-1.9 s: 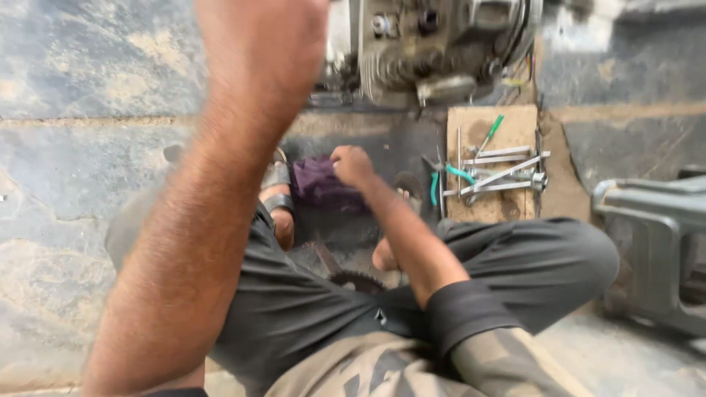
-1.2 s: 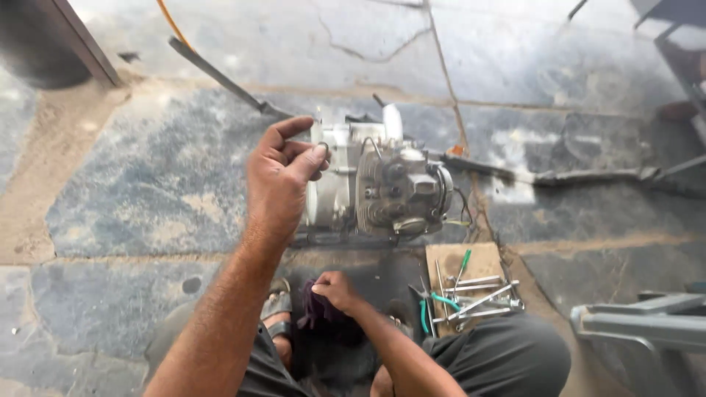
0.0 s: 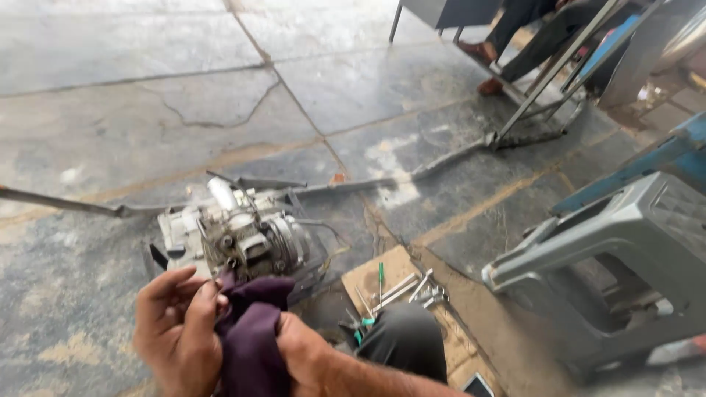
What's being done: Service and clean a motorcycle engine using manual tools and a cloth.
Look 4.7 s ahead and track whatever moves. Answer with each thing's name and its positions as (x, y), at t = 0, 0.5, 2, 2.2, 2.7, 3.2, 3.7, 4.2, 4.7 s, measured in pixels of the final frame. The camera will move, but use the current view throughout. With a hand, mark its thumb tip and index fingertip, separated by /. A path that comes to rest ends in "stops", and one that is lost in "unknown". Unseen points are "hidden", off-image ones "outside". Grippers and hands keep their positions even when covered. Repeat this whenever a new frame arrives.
purple cloth: (254, 336) (257, 269) (259, 235) (262, 243) (282, 271) (276, 271) (265, 281) (247, 290) (261, 262)
left hand: (206, 283)/(187, 263) (241, 237)/(227, 166) (269, 272)/(253, 201) (273, 275)/(257, 207) (257, 238)/(265, 227) (250, 237)/(257, 231) (251, 243)/(249, 230) (238, 260)/(237, 223) (240, 248)/(226, 241)
right hand: (245, 301)/(233, 304) (253, 226)/(243, 214) (280, 216)/(280, 220) (285, 211)/(285, 217) (284, 227)/(280, 225) (280, 233)/(276, 233) (266, 239)/(261, 236) (259, 252)/(242, 243) (274, 248)/(269, 250)

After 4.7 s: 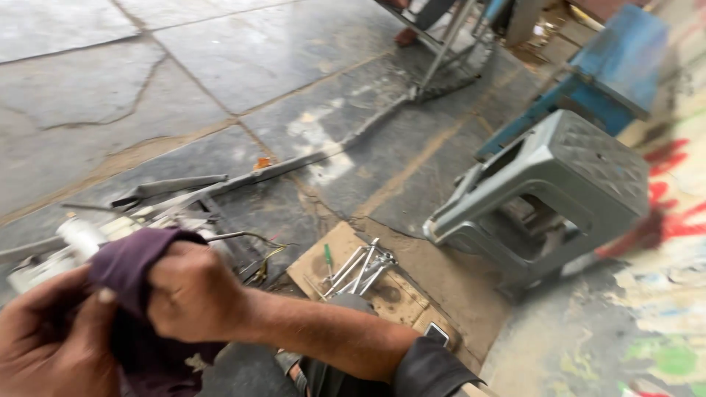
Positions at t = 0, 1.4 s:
purple cloth: (143, 298) (183, 297)
left hand: (111, 289)/(85, 287) (144, 285)/(121, 250)
right hand: (152, 279)/(145, 283) (183, 259)/(161, 246)

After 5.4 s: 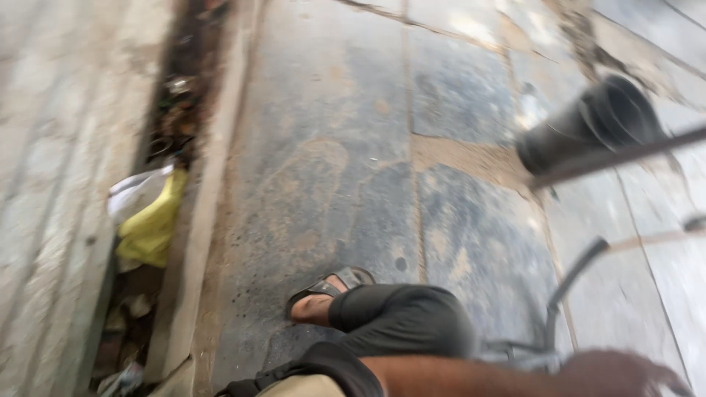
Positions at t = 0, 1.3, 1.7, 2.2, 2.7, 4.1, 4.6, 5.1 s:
right hand: (614, 252)/(587, 218) outside outside outside outside outside outside outside

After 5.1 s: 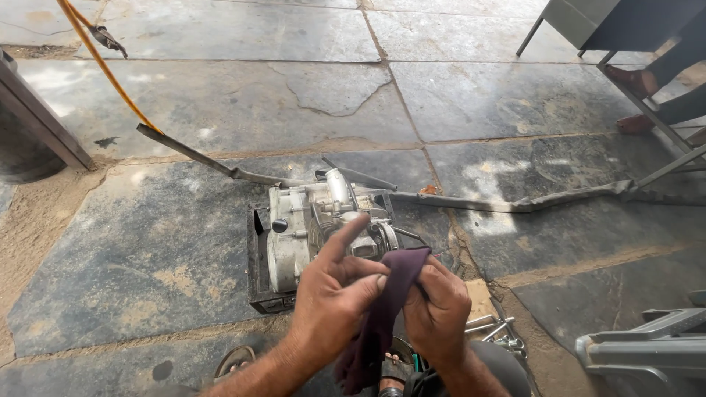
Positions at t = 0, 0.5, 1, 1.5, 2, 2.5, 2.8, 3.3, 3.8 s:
purple cloth: (384, 307) (390, 290) (373, 297) (372, 297) (367, 287) (362, 301) (362, 298) (364, 294) (387, 301)
left hand: (381, 279)/(364, 219) (381, 283)/(370, 218) (376, 275)/(360, 217) (373, 285)/(375, 229) (369, 274)/(359, 224) (372, 280)/(368, 235) (368, 285)/(365, 241) (361, 288)/(369, 249) (322, 243)/(325, 229)
right hand: (397, 271)/(396, 264) (410, 264)/(396, 266) (386, 276)/(381, 263) (383, 278)/(381, 266) (381, 279)/(383, 266) (378, 284)/(374, 271) (383, 282)/(375, 272) (373, 283)/(377, 276) (450, 264)/(445, 257)

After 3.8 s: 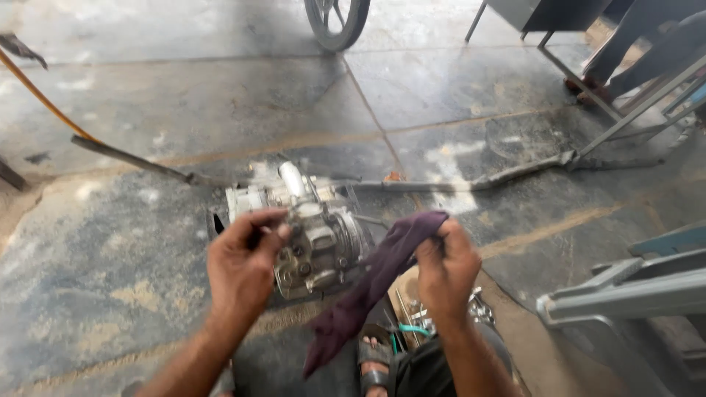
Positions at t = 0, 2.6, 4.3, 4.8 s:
purple cloth: (370, 281) (348, 236) stops
right hand: (414, 235)/(409, 229) outside (433, 325)/(434, 323) (422, 335)/(414, 325)

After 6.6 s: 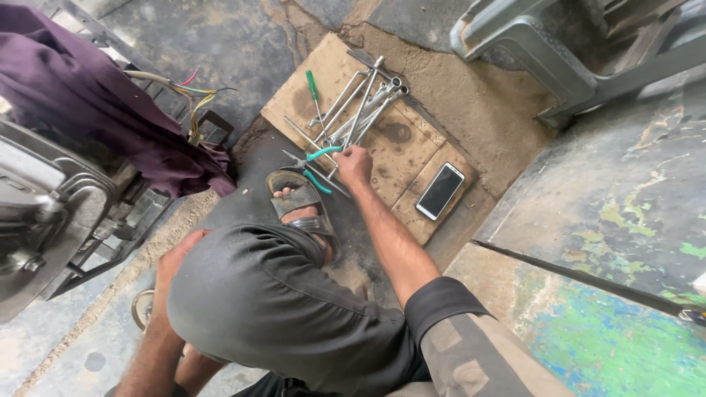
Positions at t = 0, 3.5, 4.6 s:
steel T-handle socket wrench: (362, 105) (362, 105) (347, 96)
left hand: (211, 253)/(216, 242) (186, 316)/(184, 282) (100, 343)/(98, 300)
right hand: (334, 152)/(342, 154) (321, 130)/(319, 114) (289, 113)/(296, 116)

